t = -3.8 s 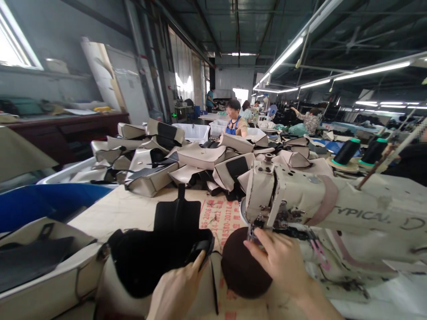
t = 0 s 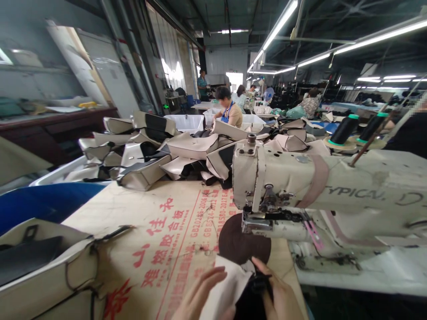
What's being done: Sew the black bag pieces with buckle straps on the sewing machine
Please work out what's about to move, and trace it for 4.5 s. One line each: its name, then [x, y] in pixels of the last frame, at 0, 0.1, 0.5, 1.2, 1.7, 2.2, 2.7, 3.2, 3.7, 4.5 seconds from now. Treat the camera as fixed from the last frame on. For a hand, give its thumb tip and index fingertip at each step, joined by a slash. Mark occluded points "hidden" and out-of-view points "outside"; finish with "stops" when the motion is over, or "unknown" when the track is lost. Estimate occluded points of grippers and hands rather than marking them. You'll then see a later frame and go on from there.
beige and black bag with buckle strap: [239, 289] [240, 296] [251, 292] [252, 293] [247, 300] [250, 300] [248, 307] [255, 307] [251, 305] [243, 298]
right hand: [262, 283]/[252, 259] [262, 278]/[248, 254] [265, 257]/[251, 241] [260, 262]/[249, 247] [268, 289]/[249, 281] [267, 287]/[257, 291] [265, 282]/[255, 268] [266, 276]/[256, 275] [264, 278]/[249, 264] [258, 268]/[250, 269]

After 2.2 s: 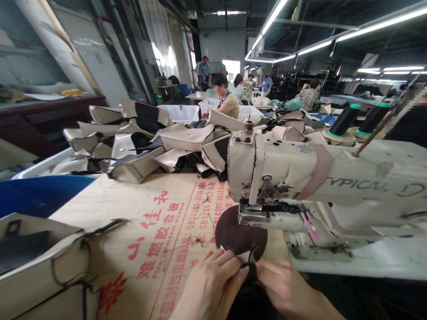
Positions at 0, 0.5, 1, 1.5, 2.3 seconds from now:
beige and black bag with buckle strap: [246, 293] [243, 300] [250, 301] [247, 298] [238, 291]
left hand: [244, 272]/[239, 284] [246, 259]/[232, 274] [235, 286]/[246, 266] [229, 281]/[246, 274] [222, 252]/[226, 254]
right hand: [263, 280]/[253, 284] [261, 275]/[251, 262] [262, 270]/[251, 268] [260, 271]/[245, 258] [254, 262]/[246, 263]

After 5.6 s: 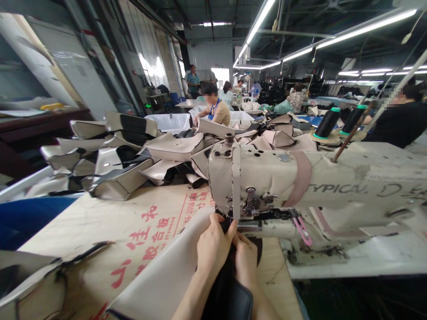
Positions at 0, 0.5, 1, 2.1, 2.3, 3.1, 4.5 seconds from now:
beige and black bag with buckle strap: [187, 276] [187, 277] [186, 276] [185, 278] [185, 276] [186, 279] [195, 272]
left hand: [233, 222]/[222, 221] [228, 223]/[223, 226] [227, 223]/[222, 225] [227, 221]/[223, 223] [226, 220]/[222, 222] [228, 220]/[223, 222] [224, 214]/[222, 215]

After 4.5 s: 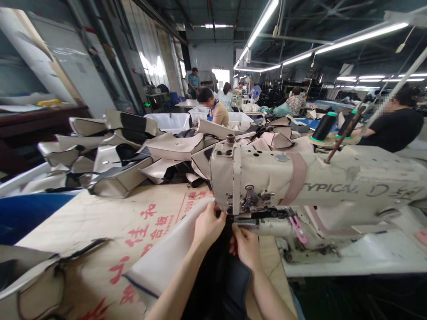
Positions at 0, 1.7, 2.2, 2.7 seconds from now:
beige and black bag with buckle strap: [193, 267] [192, 263] [175, 276] [154, 292]
left hand: [223, 212]/[221, 213] [214, 213]/[212, 202] unknown

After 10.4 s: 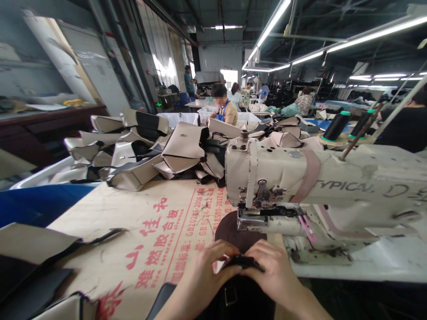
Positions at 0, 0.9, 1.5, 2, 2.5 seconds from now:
left hand: [238, 268]/[241, 260] [243, 277]/[243, 267] [243, 252]/[227, 267] [242, 255]/[238, 256] [230, 268]/[242, 262]
right hand: [242, 272]/[243, 268] [243, 276]/[245, 270] [248, 269]/[257, 276] [253, 262]/[250, 263] [251, 263]/[247, 259]

